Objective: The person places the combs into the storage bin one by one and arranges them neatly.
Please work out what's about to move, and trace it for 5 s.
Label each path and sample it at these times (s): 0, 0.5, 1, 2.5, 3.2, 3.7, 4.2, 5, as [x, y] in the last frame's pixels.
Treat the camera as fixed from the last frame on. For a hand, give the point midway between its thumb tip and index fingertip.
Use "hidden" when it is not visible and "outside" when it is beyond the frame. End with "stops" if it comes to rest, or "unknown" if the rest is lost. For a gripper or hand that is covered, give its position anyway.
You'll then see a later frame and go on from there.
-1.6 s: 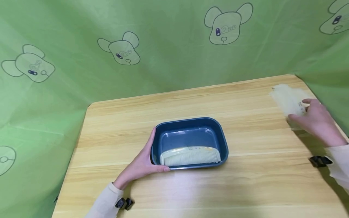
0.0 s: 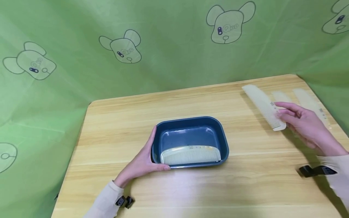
pale translucent comb: [264, 107] [249, 113] [232, 124] [192, 139] [192, 153] stops
right hand: [282, 109] [268, 114] [251, 121] [215, 137] [210, 145] [208, 147] [210, 146] [209, 142]

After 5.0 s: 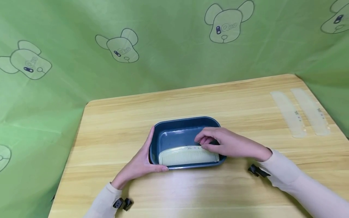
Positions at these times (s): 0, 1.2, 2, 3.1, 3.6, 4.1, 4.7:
pale translucent comb: [290, 113] [290, 113] [290, 113] [290, 112] [289, 112] [289, 113] [275, 110]
right hand: [208, 143] [261, 110] [291, 108] [299, 119] [301, 115] [300, 113] [285, 111]

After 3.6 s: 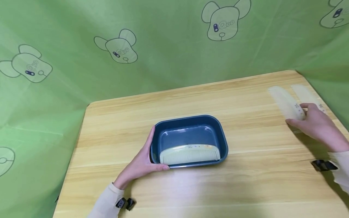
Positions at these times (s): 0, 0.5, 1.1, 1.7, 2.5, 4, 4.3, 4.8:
pale translucent comb: [288, 107] [287, 108] [272, 105] [253, 110] [227, 124] [194, 150] [192, 151] [191, 154]
right hand: [303, 111] [302, 109] [286, 108] [273, 112] [248, 122] [215, 142] [213, 143] [210, 145]

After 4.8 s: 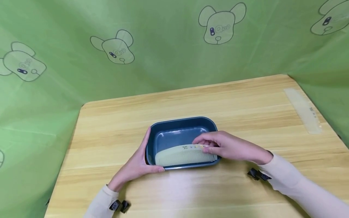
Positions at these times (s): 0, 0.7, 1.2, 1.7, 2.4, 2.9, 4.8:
right hand: [206, 147] [204, 148] [204, 146] [213, 133] [246, 114] [276, 105] unknown

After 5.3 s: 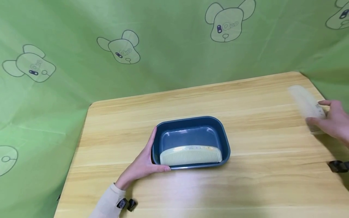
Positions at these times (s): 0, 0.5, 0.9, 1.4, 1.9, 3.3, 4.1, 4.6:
pale translucent comb: [309, 107] [303, 110] [289, 112] [268, 118] [250, 124] [211, 141] [196, 145] [192, 153]
right hand: [323, 109] [317, 112] [305, 114] [290, 118] [272, 123] [235, 135] [219, 140] [214, 144]

